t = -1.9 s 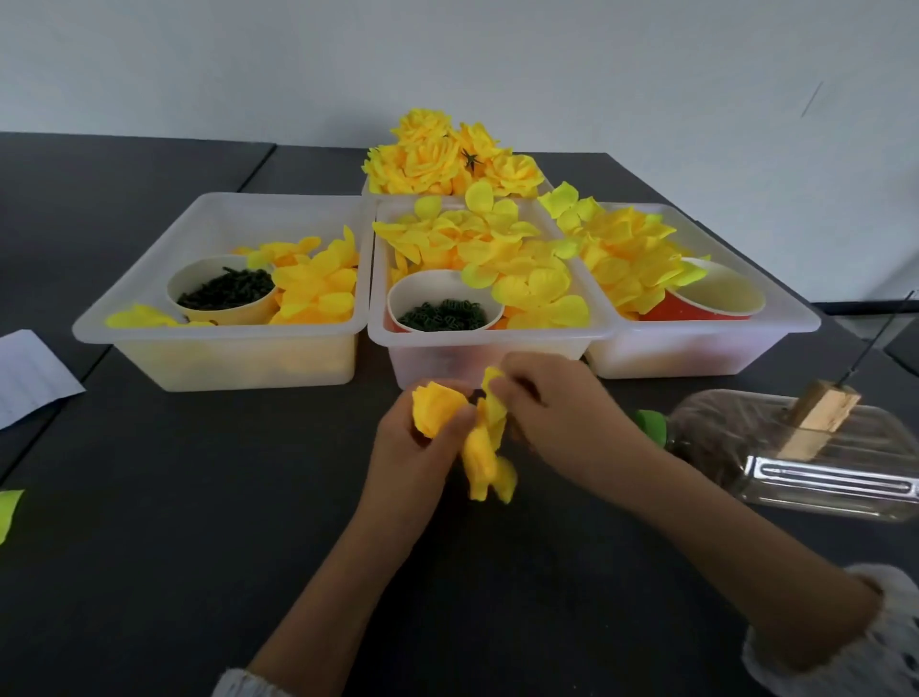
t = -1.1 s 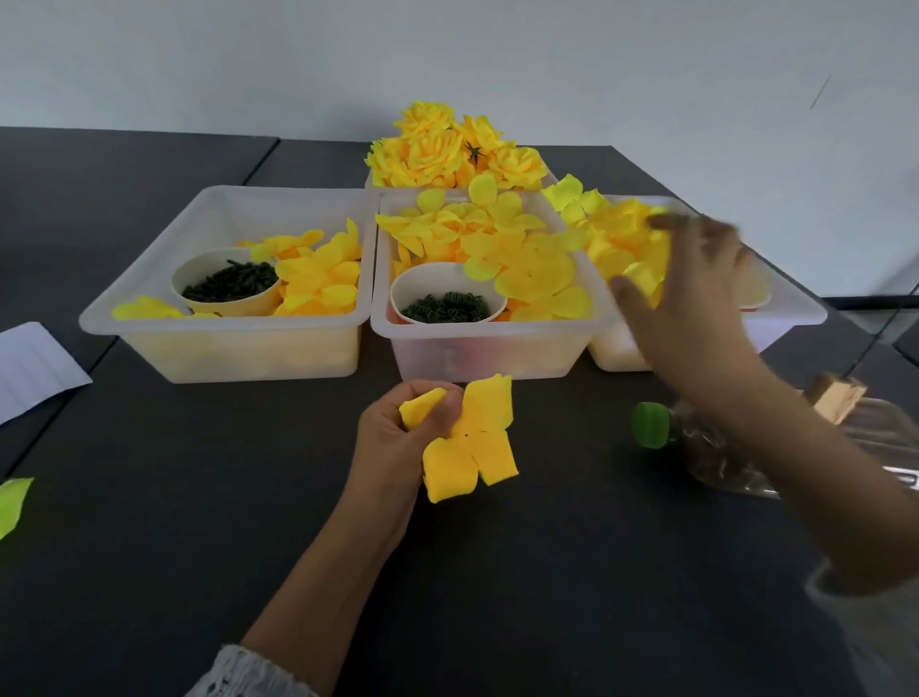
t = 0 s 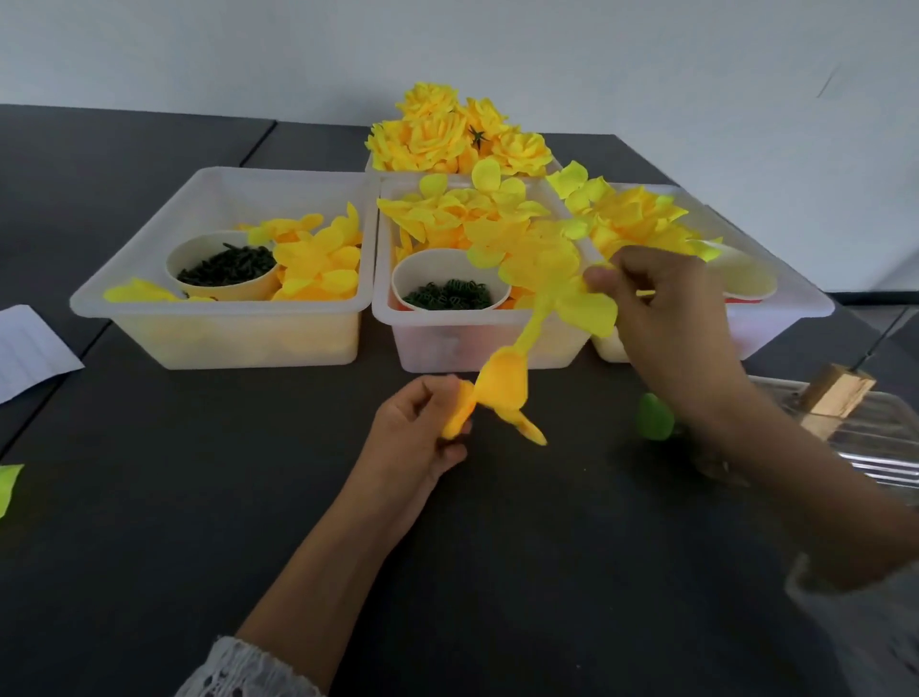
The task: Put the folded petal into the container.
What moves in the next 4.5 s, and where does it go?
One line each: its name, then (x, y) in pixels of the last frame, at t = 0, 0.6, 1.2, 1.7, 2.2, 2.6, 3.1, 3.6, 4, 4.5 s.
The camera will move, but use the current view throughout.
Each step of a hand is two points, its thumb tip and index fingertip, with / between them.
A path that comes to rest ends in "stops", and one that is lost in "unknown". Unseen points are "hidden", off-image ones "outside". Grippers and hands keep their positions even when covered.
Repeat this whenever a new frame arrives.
stack of yellow four-lobed petals: (491, 397) (509, 420) (515, 435) (527, 468) (519, 484) (503, 480) (508, 444) (526, 447) (539, 460) (526, 484)
yellow fabric petal: (563, 299) (639, 237) (658, 262) (658, 262) (658, 262) (658, 262) (658, 262) hidden hidden hidden
yellow fabric petal: hidden hidden hidden hidden hidden hidden (516, 421) (699, 204) (635, 261) (635, 261)
left hand: (457, 379)/(474, 397) (483, 417)/(490, 420) (487, 413)/(490, 425) (508, 423)/(496, 450) (527, 432)/(485, 468) (459, 382)/(468, 450) (498, 390)/(504, 436) (505, 429)/(505, 419) (510, 440)/(516, 438) (515, 427)/(501, 465)
right hand: (587, 269)/(601, 305) (661, 231)/(669, 236) (534, 383)/(545, 371) (528, 450)/(546, 447) (518, 463)/(538, 462) (495, 489)/(506, 458) (526, 429)/(526, 434) (725, 185)/(713, 187) (619, 232)/(623, 209) (505, 459)/(517, 454)

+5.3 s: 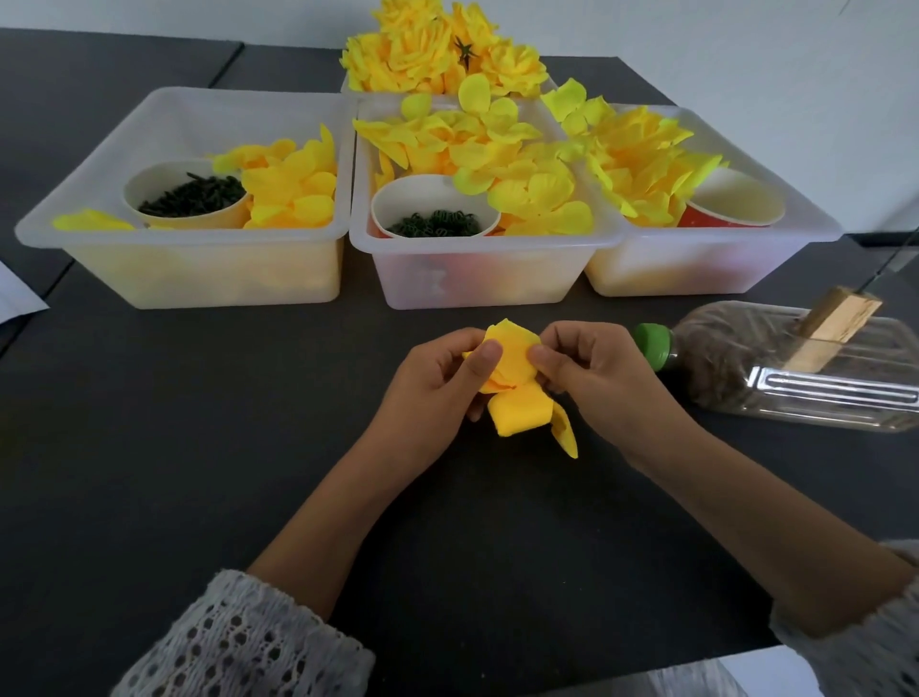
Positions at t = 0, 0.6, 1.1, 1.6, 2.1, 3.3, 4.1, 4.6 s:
stack of yellow four-lobed petals: (517, 385) (493, 379) (509, 396) (515, 391) (512, 405) (511, 396) (506, 382) (508, 384)
yellow fabric petal: hidden (546, 354) (692, 84) (653, 125) (651, 156) stops
left hand: (496, 338)/(512, 355) (482, 350)/(501, 359) (487, 352)/(512, 345) (497, 354)/(505, 347) (495, 359)/(499, 368) (505, 365)/(508, 358) (512, 349)/(498, 370) (515, 350)/(491, 394)
right hand: (528, 349)/(524, 372) (585, 318)/(565, 346) (739, 66)/(724, 72) (677, 103)/(720, 84) (506, 397)/(505, 368) (514, 360)/(521, 373) (529, 366)/(522, 328) (519, 394)/(543, 336)

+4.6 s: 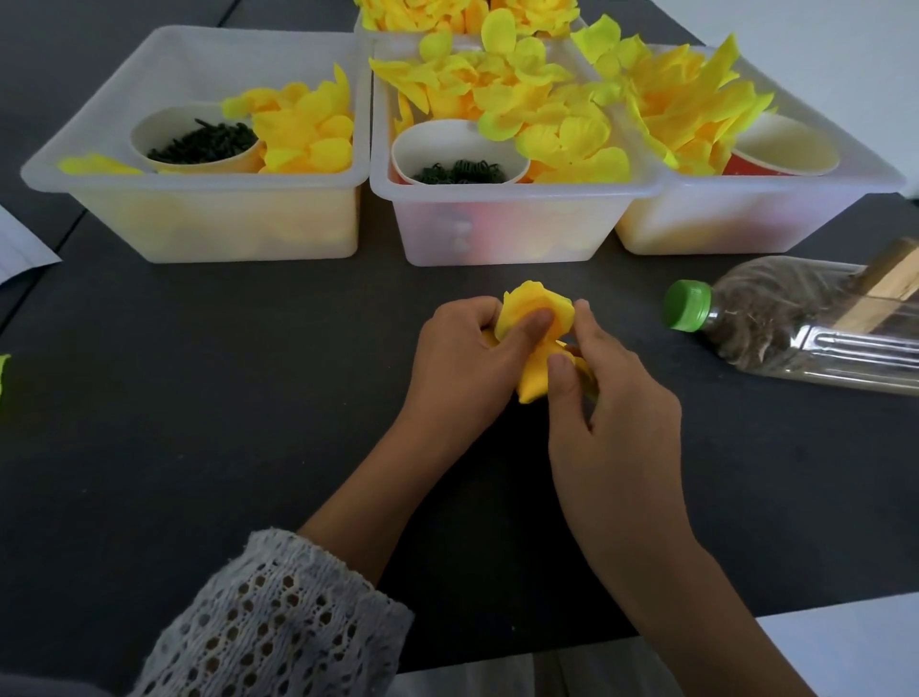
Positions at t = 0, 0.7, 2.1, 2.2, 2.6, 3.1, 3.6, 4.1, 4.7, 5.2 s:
stack of yellow four-lobed petals: (538, 341) (544, 344) (566, 339) (568, 328) (557, 346) (556, 344) (558, 348) (569, 362) (560, 359) (553, 346)
left hand: (546, 305)/(518, 353) (554, 310)/(512, 353) (549, 305)/(532, 346) (536, 303)/(527, 335) (567, 324)/(536, 338) (543, 322)/(524, 310) (554, 331)/(559, 334) (569, 339)/(579, 323) (558, 331)/(553, 345) (544, 319)/(543, 327)
right hand: (553, 349)/(577, 289) (566, 332)/(577, 328) (626, 310)/(612, 318) (647, 309)/(635, 314) (578, 325)/(581, 353) (572, 346)/(567, 362) (559, 333)/(572, 362) (564, 316)/(568, 353) (553, 337)/(547, 357) (571, 316)/(558, 345)

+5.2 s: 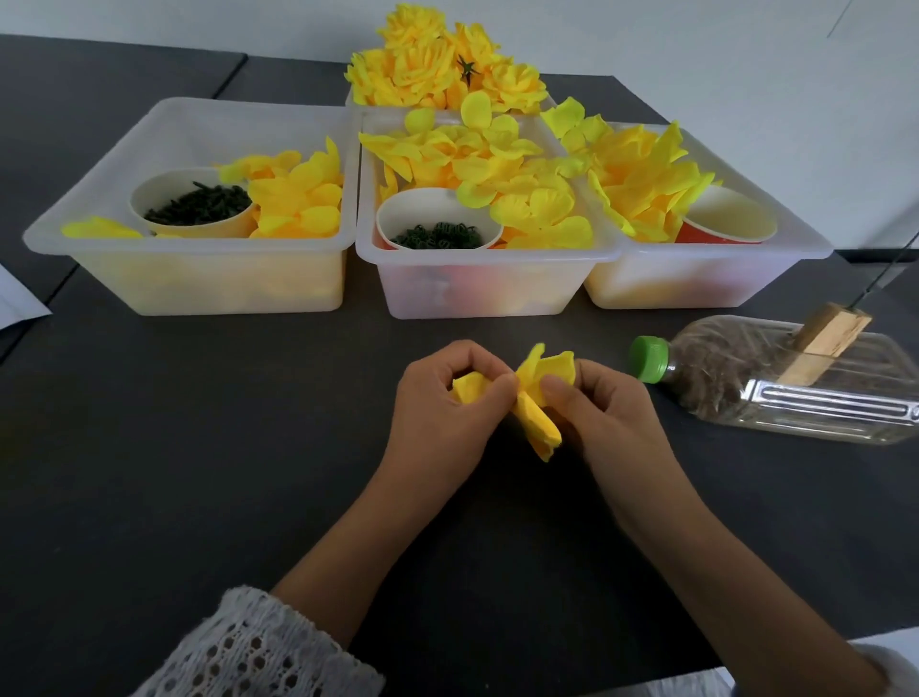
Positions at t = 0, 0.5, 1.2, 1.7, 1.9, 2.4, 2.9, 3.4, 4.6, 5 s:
stack of yellow four-lobed petals: (524, 400) (457, 343) (517, 381) (518, 381) (514, 366) (496, 361) (499, 359) (513, 362) (544, 379) (508, 429)
yellow fabric petal: (549, 381) (669, 329) (664, 207) (658, 180) (658, 180) hidden hidden hidden hidden hidden
yellow fabric petal: hidden hidden hidden hidden hidden (492, 350) (503, 348) (647, 129) (641, 177) hidden
yellow fabric petal: hidden hidden hidden hidden hidden hidden hidden hidden (552, 369) (639, 287)
left hand: (515, 374)/(514, 383) (441, 332)/(460, 334) (508, 366)/(509, 371) (520, 358)/(516, 369) (500, 358)/(512, 355) (486, 358)/(490, 326) (488, 369)/(463, 326) (490, 361)/(484, 341) (517, 375)/(522, 345) (497, 382)/(502, 383)
right hand: (540, 372)/(529, 398) (713, 301)/(680, 299) (697, 192)/(672, 222) (490, 343)/(510, 329) (528, 316)/(529, 319) (556, 176)/(568, 238) (515, 400)/(515, 388) (674, 107)/(703, 104) (558, 341)/(561, 354) (644, 266)/(633, 260)

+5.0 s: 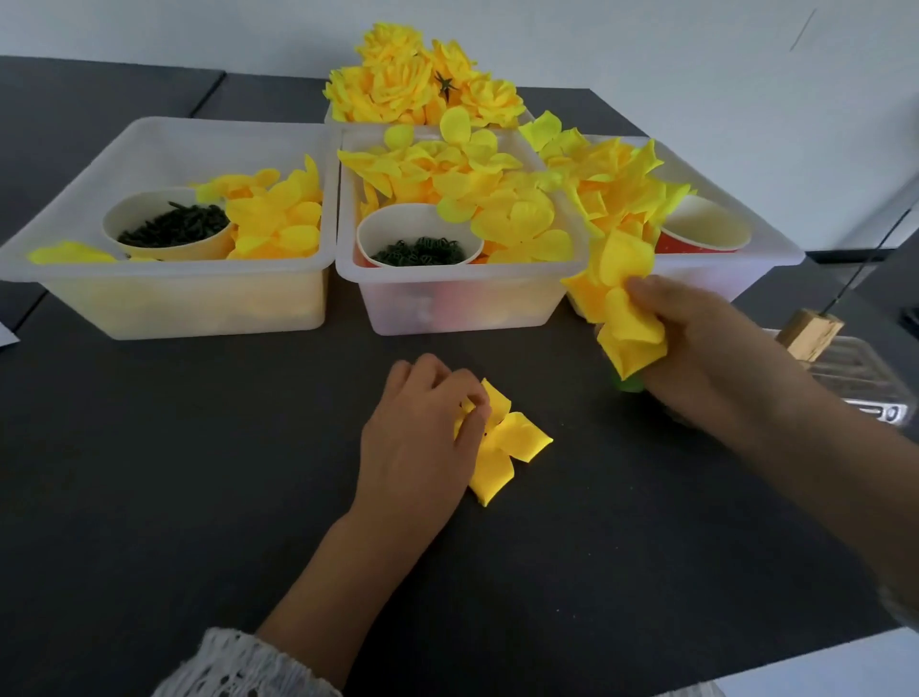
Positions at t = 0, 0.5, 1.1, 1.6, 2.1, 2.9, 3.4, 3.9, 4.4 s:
yellow fabric petal: (617, 299) (515, 417) (516, 420) (527, 415) (531, 417) (530, 400) (601, 154) (610, 164) (622, 178)
yellow fabric petal: hidden hidden hidden hidden hidden (481, 403) (395, 323) (443, 345) (470, 353)
left hand: (481, 397)/(487, 397) (496, 378)/(504, 379) (491, 382)/(498, 360) (545, 396)/(530, 382) (548, 412)/(542, 387) (478, 368)/(484, 367) (361, 331)/(371, 326) (418, 337)/(411, 321) (456, 352)/(452, 336)
right hand: (622, 278)/(611, 273) (563, 323)/(508, 395) (536, 433)/(537, 447) (532, 415)/(526, 433) (535, 401)/(538, 429) (540, 378)/(566, 425) (625, 132)/(616, 139) (543, 187)/(560, 202) (449, 359)/(457, 380)

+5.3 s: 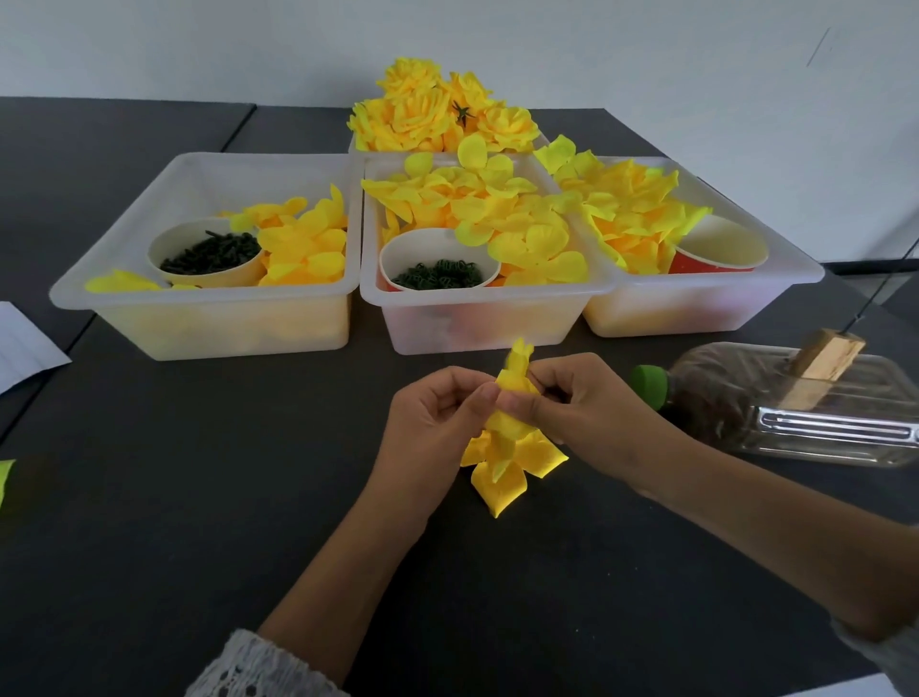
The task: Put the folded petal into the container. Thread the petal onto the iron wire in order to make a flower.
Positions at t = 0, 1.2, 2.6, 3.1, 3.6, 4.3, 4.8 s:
plastic bottle stand with wooden block and iron wire: (797, 405) (797, 405) (797, 405) (797, 405) (797, 405) (651, 459) (551, 477)
stack of yellow four-lobed petals: (504, 460) (504, 460) hidden (695, 189) stops
yellow fabric petal: (513, 402) (466, 367) hidden hidden hidden hidden hidden
left hand: (495, 386)/(507, 389) (437, 370)/(459, 362) (511, 409)/(497, 345) (504, 404)/(486, 348) (485, 397)/(488, 367) (541, 408)/(508, 364) (434, 442)/(404, 392)
right hand: (492, 393)/(514, 421) (468, 364)/(463, 360) unknown

